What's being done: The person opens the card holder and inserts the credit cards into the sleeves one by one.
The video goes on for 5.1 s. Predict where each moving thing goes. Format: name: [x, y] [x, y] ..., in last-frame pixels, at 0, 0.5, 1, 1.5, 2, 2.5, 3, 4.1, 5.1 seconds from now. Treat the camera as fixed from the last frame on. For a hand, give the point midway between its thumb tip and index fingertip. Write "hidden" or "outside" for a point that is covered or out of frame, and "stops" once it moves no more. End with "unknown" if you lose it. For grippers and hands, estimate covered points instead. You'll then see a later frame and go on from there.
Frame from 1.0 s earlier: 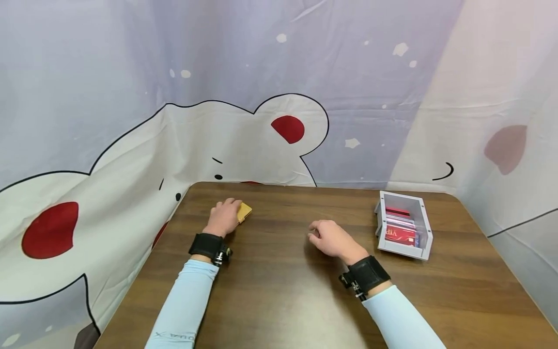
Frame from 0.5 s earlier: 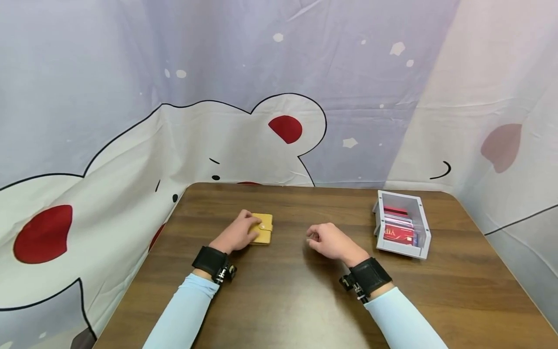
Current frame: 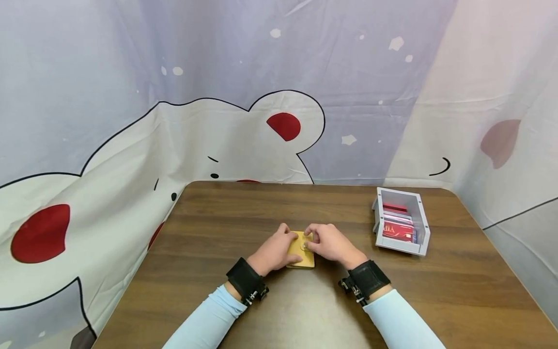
yellow card holder: [301, 250] [318, 263] [318, 260] [319, 260] [322, 261] [317, 259] [302, 259] stops
left hand: [302, 249] [320, 262] [319, 260] [320, 261] [330, 266] [324, 258] [292, 257] [323, 259] [288, 265]
right hand: [306, 244] [317, 254] [323, 257] [344, 261] [340, 263] [337, 263] [340, 263] [339, 262] [349, 245]

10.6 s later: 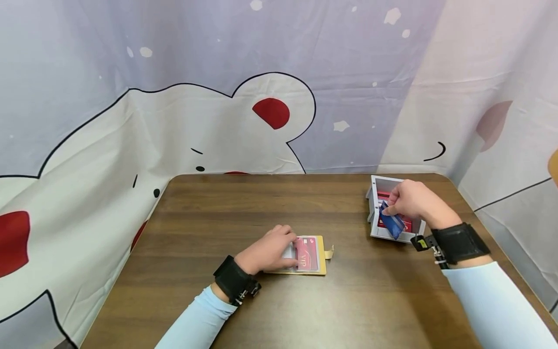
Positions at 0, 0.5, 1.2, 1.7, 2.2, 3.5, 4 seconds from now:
red VIP card: [308, 254] [309, 256] [292, 250] [283, 254] hidden hidden hidden
blue card: [391, 220] [386, 224] [318, 232] [300, 236] [293, 252] [286, 255] [286, 255]
red VIP card: [402, 225] [402, 225] [402, 225] [402, 225] [402, 225] [402, 225] [397, 213]
left hand: [300, 257] [320, 257] [301, 255] [277, 261] [280, 257] [284, 260] [284, 259]
right hand: [393, 213] [388, 218] [322, 227] [306, 235] [301, 251] unknown

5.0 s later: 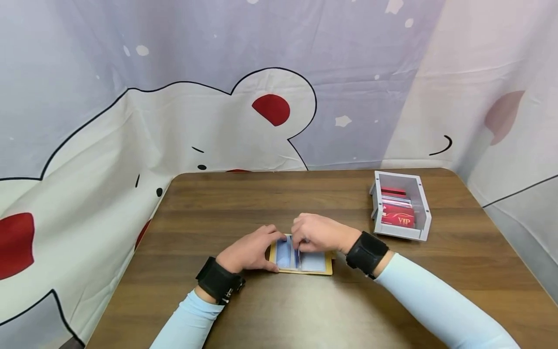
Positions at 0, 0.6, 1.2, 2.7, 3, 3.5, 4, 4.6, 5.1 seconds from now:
red VIP card: hidden [303, 259] [312, 260] [312, 252] [312, 252] [312, 252] [312, 252] [314, 254] [308, 250]
red VIP card: [398, 216] [398, 216] [398, 216] [399, 217] [400, 218] [396, 205] [373, 220] [338, 239] [335, 238]

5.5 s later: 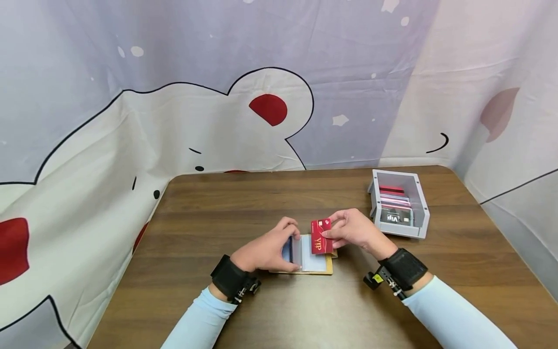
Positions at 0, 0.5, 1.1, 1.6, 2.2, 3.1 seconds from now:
red VIP card: [322, 237] [306, 236] [303, 247] [294, 251] [289, 253] [287, 254]
right hand: [326, 231] [311, 230] [308, 243] [300, 244] [300, 241] [385, 202]

